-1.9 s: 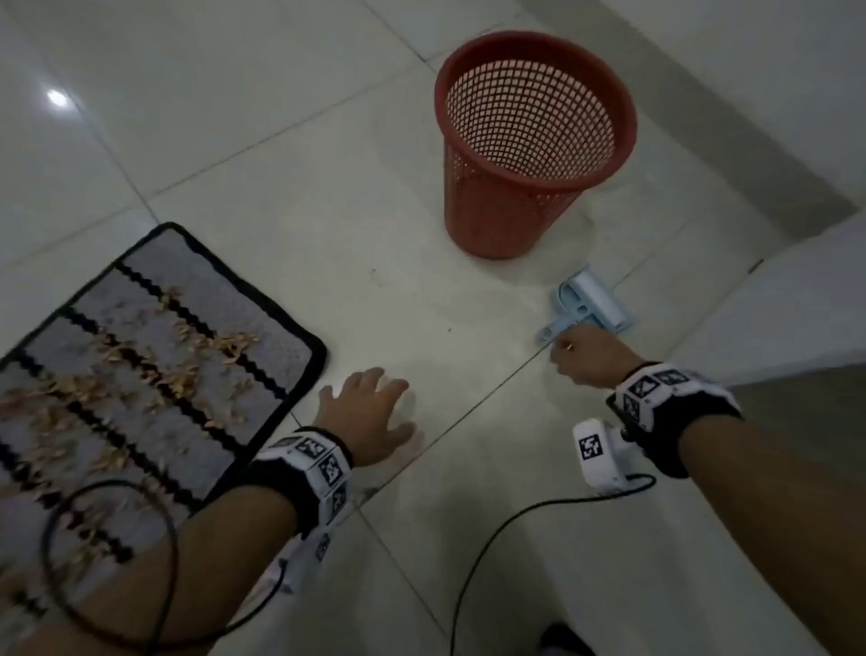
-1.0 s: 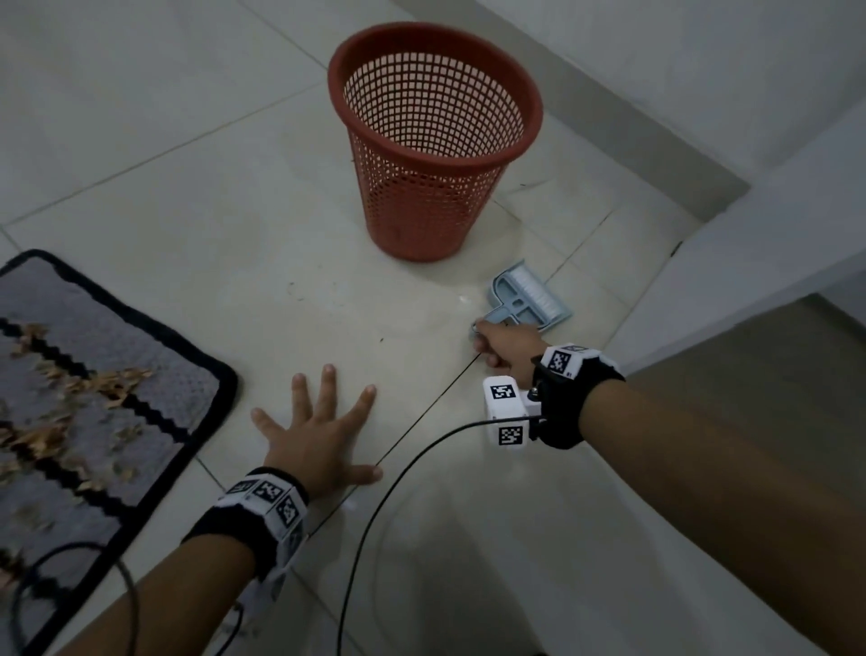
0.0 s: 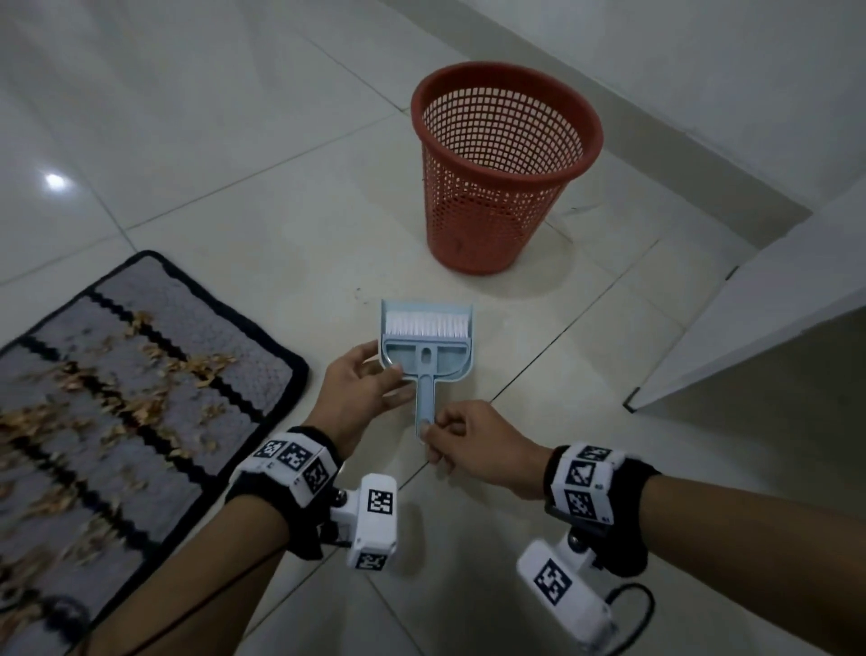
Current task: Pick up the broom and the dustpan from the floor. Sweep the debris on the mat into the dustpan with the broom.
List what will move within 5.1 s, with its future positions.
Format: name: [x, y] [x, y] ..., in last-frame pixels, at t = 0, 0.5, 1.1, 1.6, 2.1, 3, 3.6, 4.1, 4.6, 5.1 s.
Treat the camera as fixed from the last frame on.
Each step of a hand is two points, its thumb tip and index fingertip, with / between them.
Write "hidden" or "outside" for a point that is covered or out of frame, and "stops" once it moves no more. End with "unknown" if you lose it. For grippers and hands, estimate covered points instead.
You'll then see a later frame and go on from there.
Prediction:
small light blue hand broom: [426, 346] [408, 348] [376, 337] [376, 336] [368, 303] outside outside outside outside outside
small light blue dustpan: [426, 342] [406, 342] [371, 331] [374, 345] [356, 339] outside outside outside outside outside
left hand: [401, 369]/[395, 348] [392, 378]/[396, 358] [356, 369]/[368, 350] [359, 375]/[372, 361] [388, 413]/[370, 366] outside outside outside outside outside
right hand: [422, 421]/[428, 443] [420, 371]/[404, 396] [389, 360]/[396, 351] [378, 357]/[387, 361] [357, 321]/[372, 332] outside outside outside outside outside

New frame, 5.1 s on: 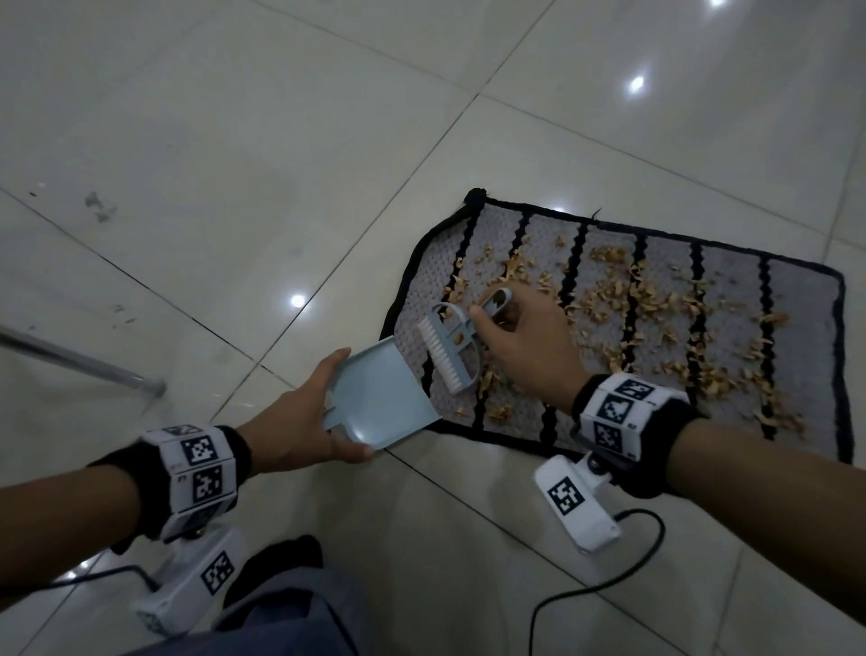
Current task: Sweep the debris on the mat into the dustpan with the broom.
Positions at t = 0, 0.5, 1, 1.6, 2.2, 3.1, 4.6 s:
small light blue hand broom: [455, 342] [456, 279] [505, 271] [514, 322] [533, 330] [508, 376] [591, 225]
small light blue dustpan: [380, 396] [395, 373] [404, 367] [389, 358] [390, 390] [395, 403] [436, 371]
left hand: [375, 454]/[347, 345] [393, 426]/[362, 324] [397, 418]/[371, 319] [380, 412]/[360, 311] [378, 448]/[363, 340] [382, 461]/[366, 354] [435, 421]/[403, 327]
right hand: [477, 304]/[482, 316] [483, 251]/[495, 268] [541, 243]/[548, 255] [550, 276]/[550, 280] [535, 293]/[539, 290] [506, 333]/[521, 334] [603, 208]/[603, 218]

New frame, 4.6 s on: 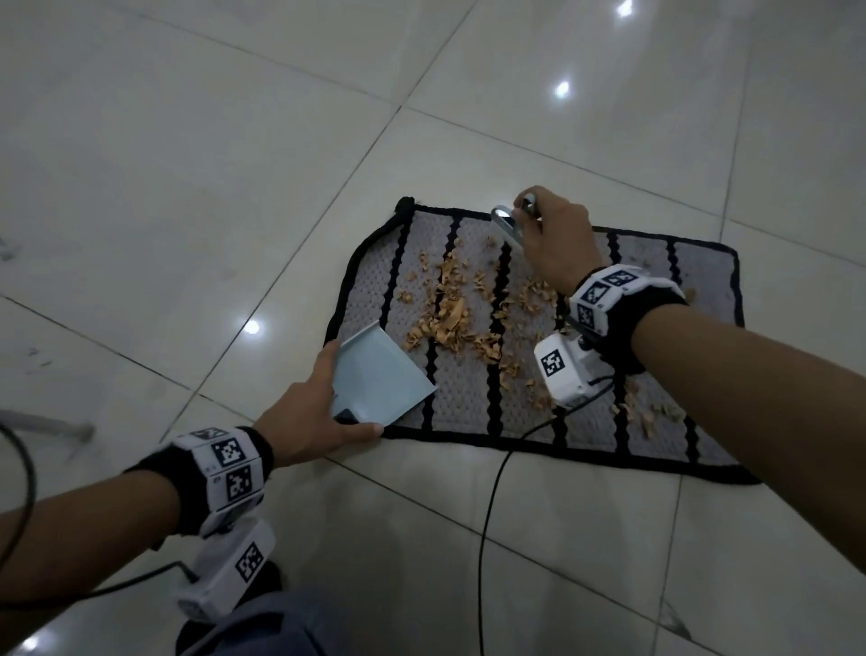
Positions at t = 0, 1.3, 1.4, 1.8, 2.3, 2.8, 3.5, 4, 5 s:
small light blue hand broom: [510, 225] [415, 325] [421, 311] [477, 352] [472, 335] [463, 235] [449, 303] [424, 282] [438, 307]
right hand: [518, 207]/[521, 217] [430, 308]/[424, 310] [440, 289]/[429, 287] [465, 309]/[466, 318] [464, 292]/[464, 302] [473, 204]/[474, 214] [472, 298]/[454, 298] [447, 273]/[431, 275] [459, 299]/[441, 301]

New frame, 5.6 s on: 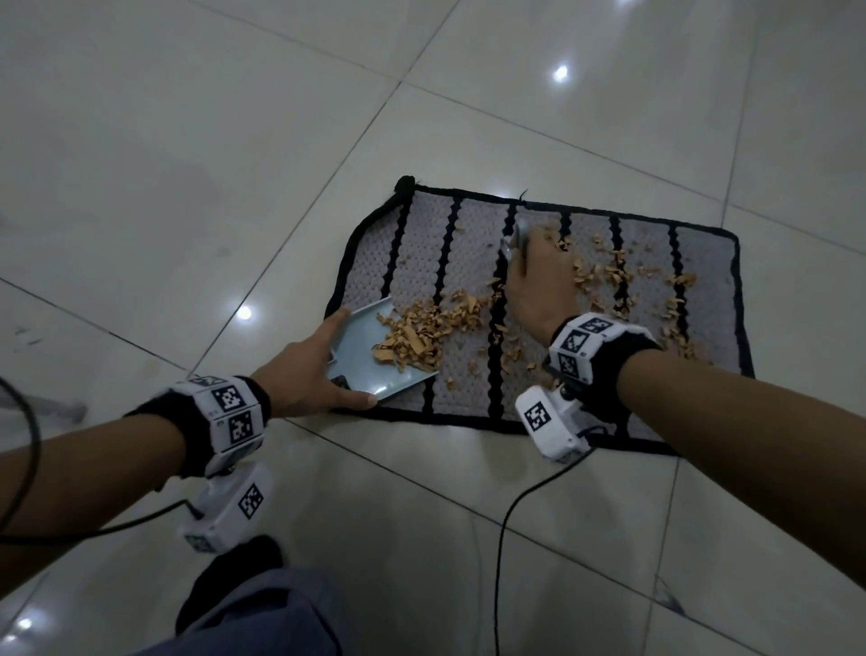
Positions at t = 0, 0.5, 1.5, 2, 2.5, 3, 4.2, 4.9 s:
small light blue hand broom: [516, 243] [422, 297] [447, 262] [426, 261] [477, 253] [439, 259] [489, 265] [494, 293]
small light blue dustpan: [377, 353] [381, 351] [387, 327] [368, 334] [370, 332] [364, 336] [374, 333] [372, 335]
left hand: [376, 400]/[347, 308] [382, 405]/[347, 308] [397, 383]/[353, 287] [375, 386]/[335, 299] [379, 387]/[337, 298] [374, 388]/[333, 303] [386, 387]/[342, 300] [384, 389]/[344, 309]
right hand: [517, 244]/[513, 249] [430, 303]/[420, 294] [460, 232]/[458, 243] [439, 236]/[450, 254] [490, 234]/[500, 245] [456, 237]/[469, 248] [506, 263]/[491, 259] [516, 296]/[501, 289]

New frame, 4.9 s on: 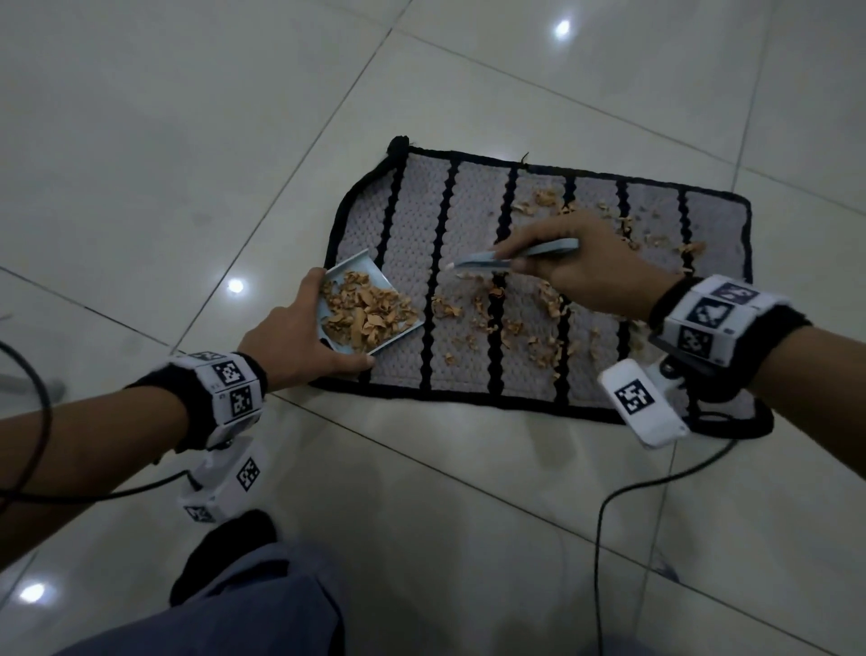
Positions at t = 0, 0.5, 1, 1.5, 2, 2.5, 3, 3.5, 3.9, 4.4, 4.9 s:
small light blue hand broom: [494, 261] [501, 319] [501, 300] [433, 308] [476, 293] [448, 313] [514, 248] [587, 236] [504, 242] [437, 255] [428, 264]
small light blue dustpan: [364, 307] [368, 318] [376, 321] [380, 318] [375, 312] [378, 316] [391, 311] [394, 307] [397, 311] stops
left hand: [378, 363]/[334, 279] [384, 376]/[339, 279] [389, 381]/[348, 280] [393, 377]/[351, 278] [387, 371]/[348, 267] [388, 376]/[349, 270] [394, 365]/[362, 261] [396, 358]/[366, 261] [400, 361]/[367, 264] [401, 365]/[367, 266] [410, 368]/[379, 272]
right hand: [516, 263]/[501, 256] [499, 294]/[498, 297] [503, 275]/[502, 278] [439, 300]/[440, 304] [488, 266]/[492, 275] [457, 291]/[461, 295] [527, 232]/[523, 235] [583, 229]/[575, 266] [505, 238]/[502, 270] [440, 251]/[439, 277] [433, 255]/[439, 286]

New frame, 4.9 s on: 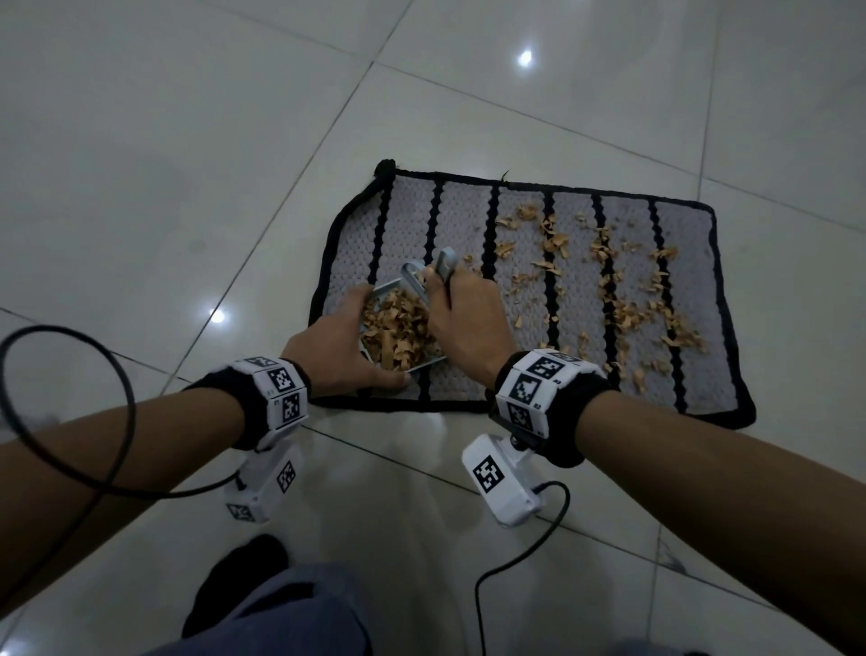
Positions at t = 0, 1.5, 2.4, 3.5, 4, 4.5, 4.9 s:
small light blue hand broom: [425, 277] [539, 320] [542, 331] [541, 344] [501, 331] [472, 323] [465, 317]
small light blue dustpan: [399, 329] [409, 331] [394, 362] [401, 369] [396, 367] [387, 369] [378, 365]
left hand: [412, 380]/[376, 289] [412, 389]/[377, 290] [401, 423]/[360, 324] [408, 425]/[367, 330] [405, 424]/[361, 333] [396, 422]/[350, 333] [392, 421]/[342, 332]
right hand: [429, 268]/[437, 298] [554, 285]/[560, 312] [538, 292]/[547, 309] [534, 304]/[554, 316] [498, 289]/[514, 310] [473, 280]/[493, 305] [478, 272]/[492, 297]

